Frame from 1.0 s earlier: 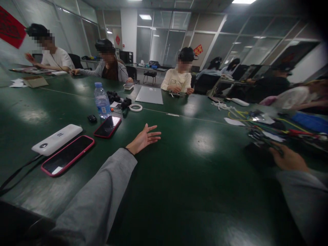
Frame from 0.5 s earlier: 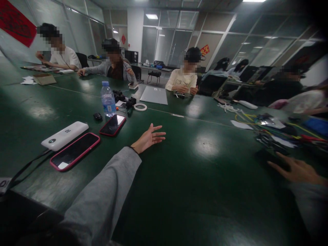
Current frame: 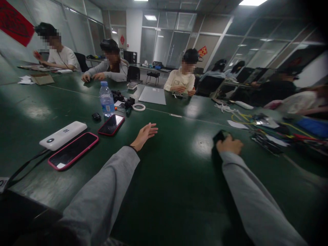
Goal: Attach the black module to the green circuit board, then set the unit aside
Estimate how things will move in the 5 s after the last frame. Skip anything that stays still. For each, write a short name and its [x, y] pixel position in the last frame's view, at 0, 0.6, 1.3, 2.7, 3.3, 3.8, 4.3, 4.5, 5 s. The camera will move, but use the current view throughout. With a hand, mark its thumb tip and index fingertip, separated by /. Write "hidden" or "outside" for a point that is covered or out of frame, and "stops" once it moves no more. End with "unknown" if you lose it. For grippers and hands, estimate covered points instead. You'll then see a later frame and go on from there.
black module: [196, 145] [157, 138] stops
left hand: [151, 124]/[156, 125] [146, 123]/[148, 122] [148, 124]/[150, 123] [151, 133]/[152, 124] [150, 136]/[153, 124] [154, 138]/[153, 123] stops

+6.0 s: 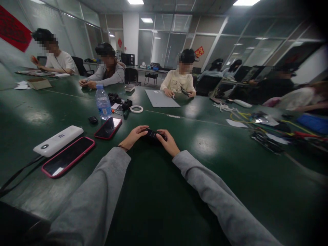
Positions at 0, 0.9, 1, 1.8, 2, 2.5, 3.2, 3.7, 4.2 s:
green circuit board: [153, 135] [152, 133] [153, 135] [154, 138] [156, 138] [154, 137] [153, 134] [152, 126] [146, 130]
black module: [156, 136] [151, 131] [151, 132] [152, 132] [153, 130] [152, 128] [151, 125] [151, 122] [146, 137]
left hand: [147, 132]/[149, 126] [147, 129]/[148, 128] [147, 130]/[147, 129] [150, 130]/[145, 129] [154, 135]/[145, 128] [153, 135]/[145, 127] [150, 132]/[145, 126] [148, 129]/[146, 125] [142, 123]/[147, 126]
right hand: [158, 135]/[158, 131] [149, 134]/[153, 130] [150, 135]/[153, 129] [153, 131]/[156, 128] [156, 129]/[158, 127] [157, 128]/[157, 127] [176, 105]/[198, 88] [151, 130]/[155, 126] [147, 140]/[147, 129]

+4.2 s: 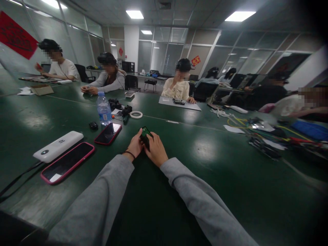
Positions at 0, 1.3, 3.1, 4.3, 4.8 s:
black module: [146, 142] [143, 141] [151, 139] [154, 138] [154, 143]
left hand: [142, 129]/[147, 132] [135, 128]/[147, 133] [144, 130]/[148, 131] [150, 138]/[144, 128] [149, 139]/[143, 128]
right hand: [147, 146]/[147, 134] [141, 147]/[145, 135] [149, 142]/[151, 132] [153, 138]/[154, 132] [148, 144]/[153, 133]

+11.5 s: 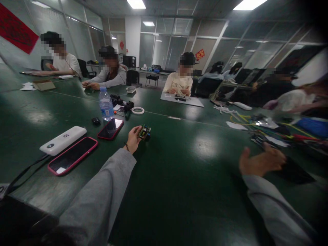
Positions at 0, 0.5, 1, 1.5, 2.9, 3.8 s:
green circuit board: [145, 133] [148, 134] [154, 132] [153, 136] [159, 138] [160, 136]
left hand: [142, 127]/[142, 127] [145, 128]/[145, 129] [150, 130]/[147, 126] [149, 128]/[146, 127] [141, 128]/[138, 120] [145, 135]/[149, 134]

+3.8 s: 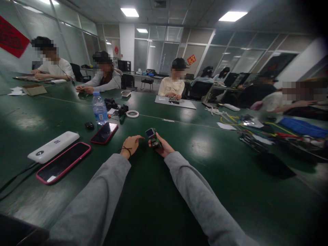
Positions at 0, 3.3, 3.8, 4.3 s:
left hand: [139, 139]/[143, 137] [141, 141]/[144, 145] [133, 130]/[134, 122] [137, 139]/[141, 142]

